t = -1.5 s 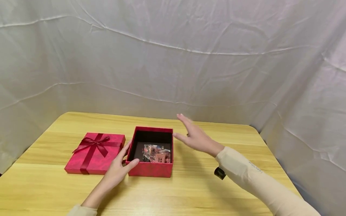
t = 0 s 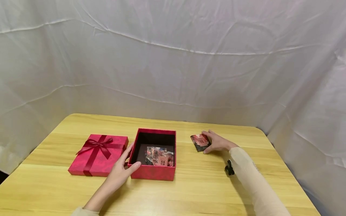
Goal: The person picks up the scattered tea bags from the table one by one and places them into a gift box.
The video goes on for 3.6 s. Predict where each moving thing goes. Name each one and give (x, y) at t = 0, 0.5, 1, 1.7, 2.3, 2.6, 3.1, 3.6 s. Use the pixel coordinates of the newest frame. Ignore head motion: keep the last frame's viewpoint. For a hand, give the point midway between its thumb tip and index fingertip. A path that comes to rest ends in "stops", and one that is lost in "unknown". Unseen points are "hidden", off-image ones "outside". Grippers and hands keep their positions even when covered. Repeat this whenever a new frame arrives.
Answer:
red and black printed tea bag: (200, 142) (202, 143) (202, 145) (202, 143) (202, 141) (200, 139) (194, 136) (175, 131)
right hand: (204, 142) (205, 144) (205, 145) (206, 144) (205, 141) (203, 140) (198, 136) (179, 131)

